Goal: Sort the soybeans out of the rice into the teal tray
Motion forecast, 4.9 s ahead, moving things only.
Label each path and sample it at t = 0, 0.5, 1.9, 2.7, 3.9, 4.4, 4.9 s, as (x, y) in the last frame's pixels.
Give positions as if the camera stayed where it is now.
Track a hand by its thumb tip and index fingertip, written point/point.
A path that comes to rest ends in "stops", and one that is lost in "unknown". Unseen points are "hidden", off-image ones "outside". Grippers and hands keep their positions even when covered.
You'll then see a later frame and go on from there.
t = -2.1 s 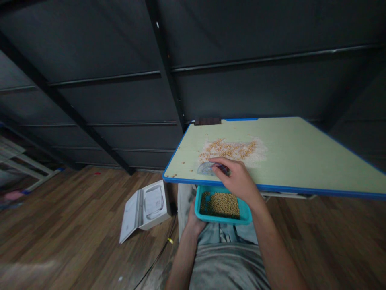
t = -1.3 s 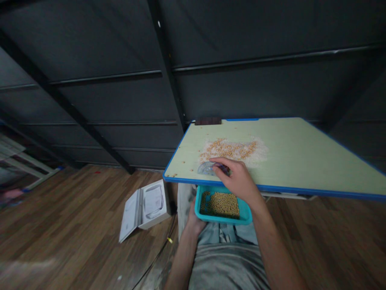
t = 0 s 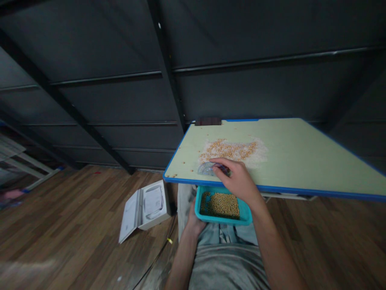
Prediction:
teal plastic tray: (223, 205) (223, 205) (223, 206) (219, 204) (211, 201) (212, 201) (219, 205)
clear plastic protractor: (208, 168) (208, 169) (207, 168) (203, 166) (199, 167) stops
left hand: (204, 194)/(210, 191) (204, 194)/(210, 191) (204, 192)/(210, 189) (201, 192)/(207, 187) (196, 191)/(199, 184) (195, 193)/(198, 187) (203, 190)/(207, 185)

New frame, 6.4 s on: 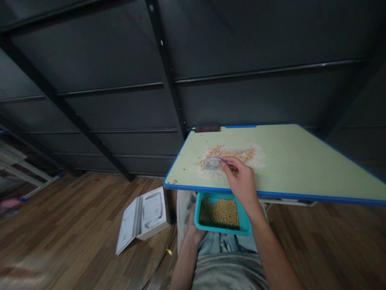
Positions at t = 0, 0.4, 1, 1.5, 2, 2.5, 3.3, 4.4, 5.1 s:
clear plastic protractor: (213, 164) (210, 164) (208, 167) (208, 166) (205, 168) (204, 171) (202, 173) (201, 176) (202, 176)
left hand: (204, 199)/(209, 198) (204, 199)/(209, 198) (205, 199)/(208, 197) (204, 199)/(208, 198) (204, 199)/(209, 197) (204, 199)/(209, 198) (204, 199)/(210, 196) (200, 198)/(204, 191) (201, 199)/(204, 192)
right hand: (224, 163)/(220, 160) (220, 165)/(217, 163) (218, 167)/(216, 164) (218, 166)/(217, 166) (217, 169)/(216, 169) (215, 172)/(214, 171) (213, 174)/(213, 174) stops

